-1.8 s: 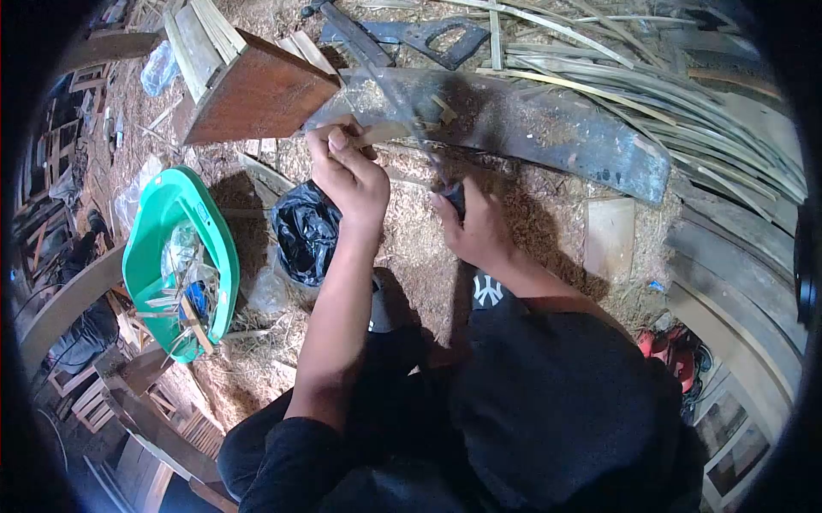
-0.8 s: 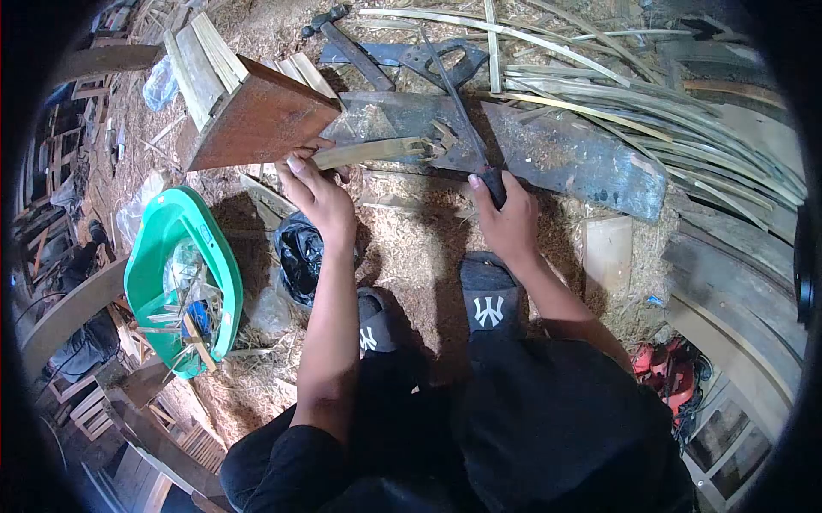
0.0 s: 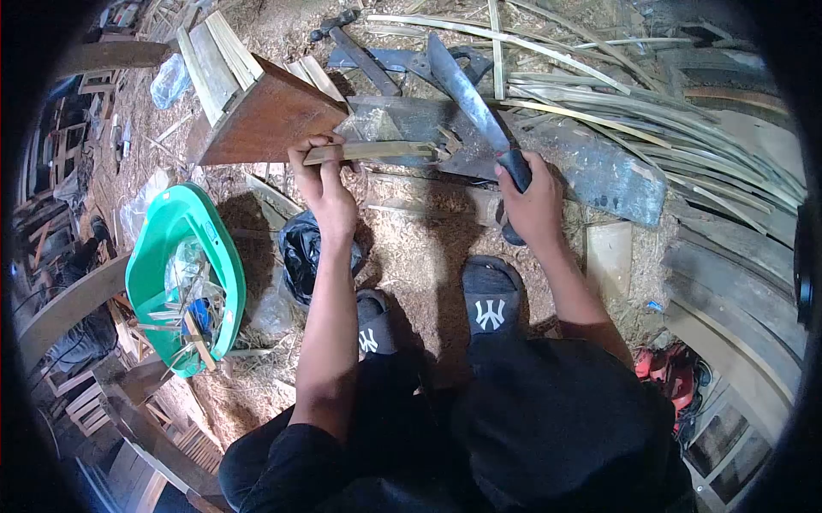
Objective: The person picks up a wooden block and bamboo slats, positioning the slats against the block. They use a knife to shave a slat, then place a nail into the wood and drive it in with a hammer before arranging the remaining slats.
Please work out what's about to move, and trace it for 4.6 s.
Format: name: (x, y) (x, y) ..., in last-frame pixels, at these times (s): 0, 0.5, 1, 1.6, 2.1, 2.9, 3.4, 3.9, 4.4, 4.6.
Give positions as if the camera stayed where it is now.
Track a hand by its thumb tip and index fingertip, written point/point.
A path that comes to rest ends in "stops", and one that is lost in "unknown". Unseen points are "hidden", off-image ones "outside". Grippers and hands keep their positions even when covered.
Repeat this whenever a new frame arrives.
short pointed bamboo slat: (370, 151) (369, 143) (376, 150) (381, 117) (231, 44) (171, 97) (185, 97) (190, 95) (186, 100) (182, 104)
large black-handled knife: (491, 131) (494, 133) (473, 124) stops
left hand: (322, 147)/(322, 143) (332, 131)/(327, 132) (343, 115)/(349, 117) (306, 167)/(318, 167) (203, 213)/(212, 217) (194, 120)/(210, 111) (198, 114)/(213, 108) (206, 117)/(219, 110) (202, 122)/(214, 111) (196, 123)/(211, 111)
right hand: (500, 168)/(514, 158) (508, 166)/(523, 144) (411, 174)/(416, 160) (406, 153)/(409, 153) (254, 63)/(273, 60) (183, 112)/(199, 97) (212, 89)/(226, 21) (205, 102)/(233, 32) stops

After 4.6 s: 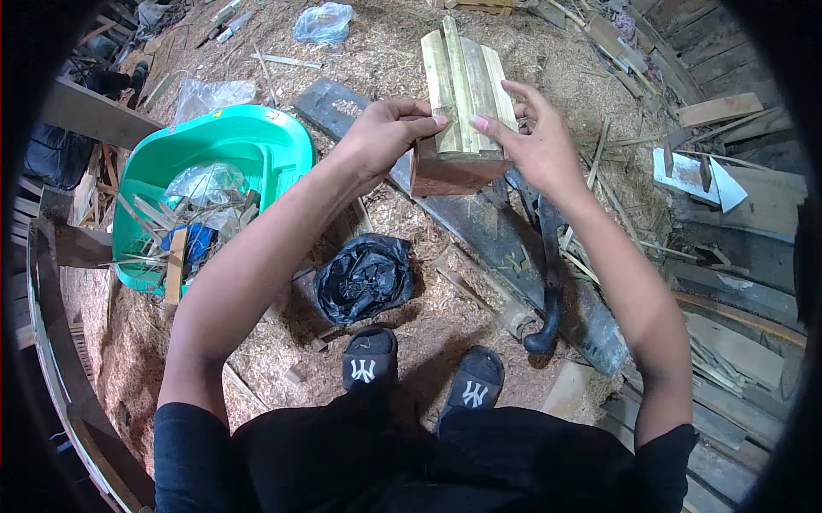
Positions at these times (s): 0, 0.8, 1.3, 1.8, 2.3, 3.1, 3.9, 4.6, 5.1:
short pointed bamboo slat: (439, 90) (441, 92) (444, 93) (443, 92) (443, 91) (440, 93) (442, 91) (444, 95) (447, 106)
right hand: (472, 121)/(507, 90) (478, 125)/(509, 88) (475, 128)/(513, 92) (476, 125)/(510, 91) (475, 123)/(508, 93) (476, 122)/(507, 95) (485, 118)/(509, 94) (502, 187)/(495, 191) (429, 255)/(427, 249)

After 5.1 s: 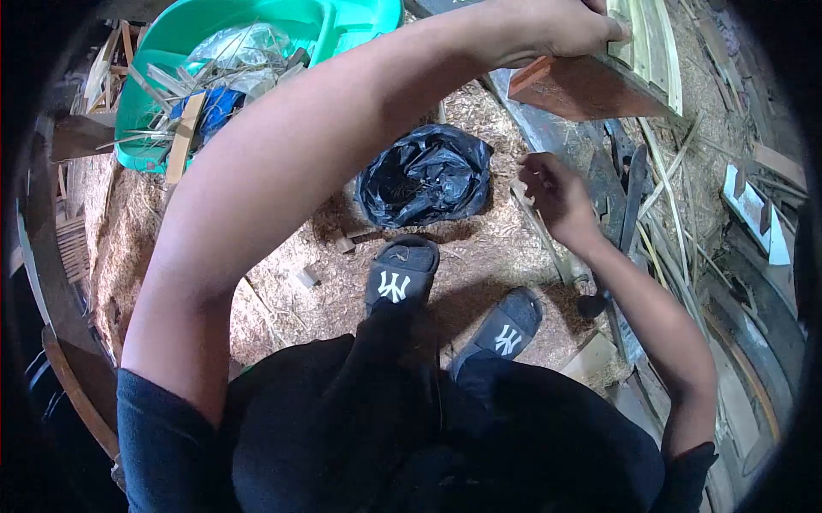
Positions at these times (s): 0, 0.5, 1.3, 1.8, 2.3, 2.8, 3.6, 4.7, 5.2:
short pointed bamboo slat: (619, 18) (619, 12) (616, 11) (617, 18) (614, 22) outside stops
black plastic bag of nails: (425, 176) (417, 176) (429, 187) (455, 189) (517, 178) (526, 178) stops
left hand: (628, 29)/(602, 31) (629, 32)/(602, 35) (625, 27)/(601, 30) (628, 25)/(611, 27) (626, 25)/(610, 25) (622, 31)/(607, 31) (615, 30)/(607, 28) (614, 31)/(609, 30) (608, 26)/(600, 5)
right hand: (521, 173)/(519, 165) (459, 181)/(451, 172) (469, 189)/(471, 189) (496, 199)/(496, 196) (568, 182)/(564, 166) (637, 152)/(647, 143) (649, 43)/(655, 40) stops

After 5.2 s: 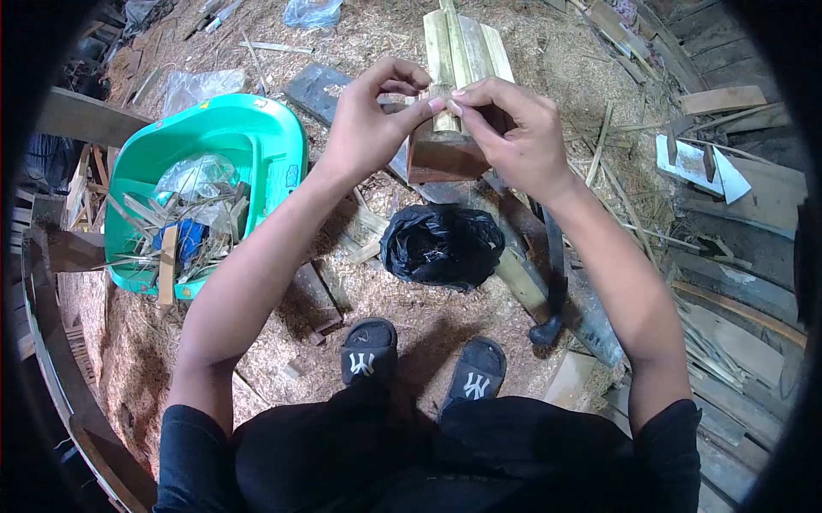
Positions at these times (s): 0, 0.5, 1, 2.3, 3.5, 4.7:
ball-peen hammer: hidden hidden hidden (515, 100) (496, 119) (552, 109)
left hand: (436, 104)/(426, 86) (442, 126)/(439, 110) (448, 121)/(444, 103) (456, 120)/(445, 112) (450, 115)/(444, 109) (458, 113)/(440, 107)
right hand: (456, 109)/(462, 103) (458, 109)/(458, 100) (456, 111)/(456, 105) (575, 120)/(558, 123) (495, 137)/(509, 124) (605, 188)/(589, 125)

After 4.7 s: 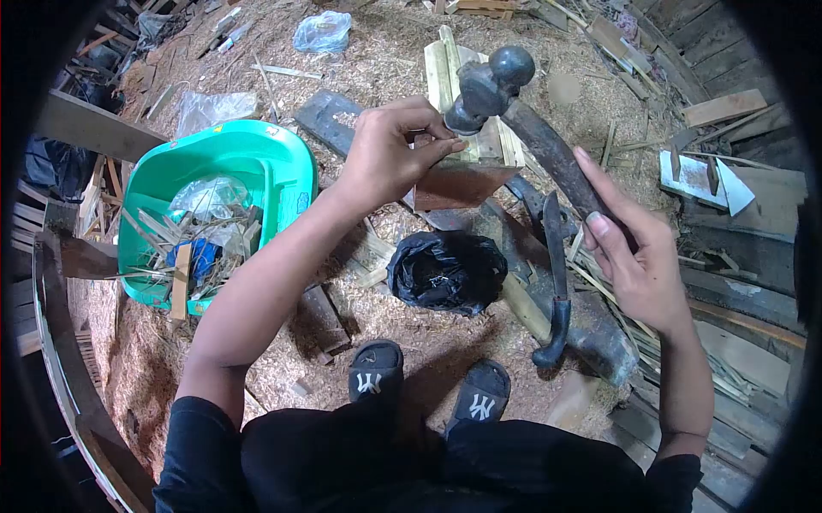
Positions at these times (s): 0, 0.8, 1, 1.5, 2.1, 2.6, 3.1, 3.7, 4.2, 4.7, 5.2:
short pointed bamboo slat: (439, 90) (438, 91) (438, 89) (439, 94) (438, 90) (438, 92) (436, 90) (437, 91) (436, 91) (441, 125) (443, 127)
ball-peen hammer: (542, 144) (553, 127) (539, 143) (557, 133) (602, 139) (603, 141) (563, 139) (545, 148) (552, 131) (569, 114) (555, 138)
left hand: (456, 147)/(440, 142) (455, 148)/(441, 141) (454, 149)/(442, 140) (451, 157)/(447, 139) (449, 155)/(442, 138) (450, 155)/(444, 126) (449, 157)/(443, 131) (439, 179)/(447, 135) (441, 174)/(447, 134) (429, 180)/(437, 136) (437, 175)/(435, 122)
right hand: (594, 218)/(579, 156) (597, 213)/(580, 147) (585, 223)/(568, 163) (593, 215)/(580, 161) (610, 196)/(598, 194) (611, 197)/(600, 162) (579, 201)/(575, 147) (570, 205)/(567, 136) (582, 196)/(566, 128) (586, 186)/(577, 112) (572, 190)/(571, 128)

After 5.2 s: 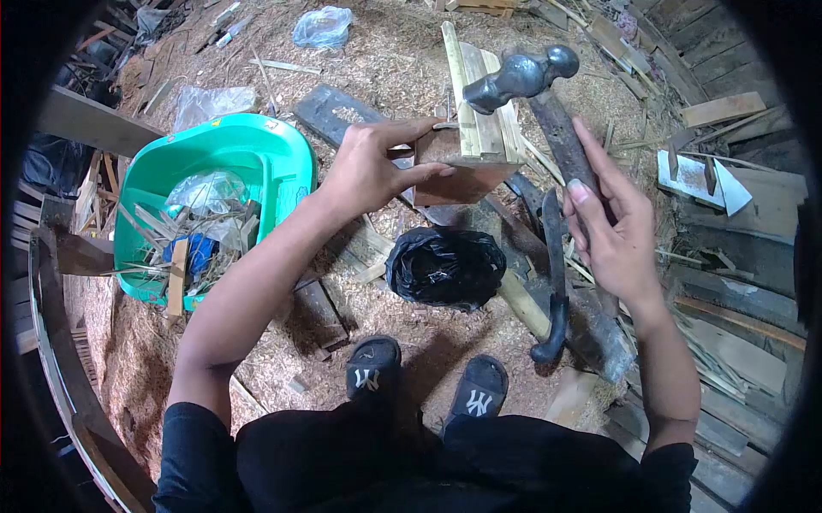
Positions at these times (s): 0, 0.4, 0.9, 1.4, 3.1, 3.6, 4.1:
short pointed bamboo slat: (446, 122) (447, 124) (443, 92) stops
left hand: (439, 170)/(438, 117) (442, 168)/(440, 118) (439, 139)/(441, 122) (438, 145)/(441, 131) (441, 151)/(446, 130) stops
right hand: (574, 186)/(574, 125) (559, 186)/(560, 134) (562, 185)/(562, 134) unknown

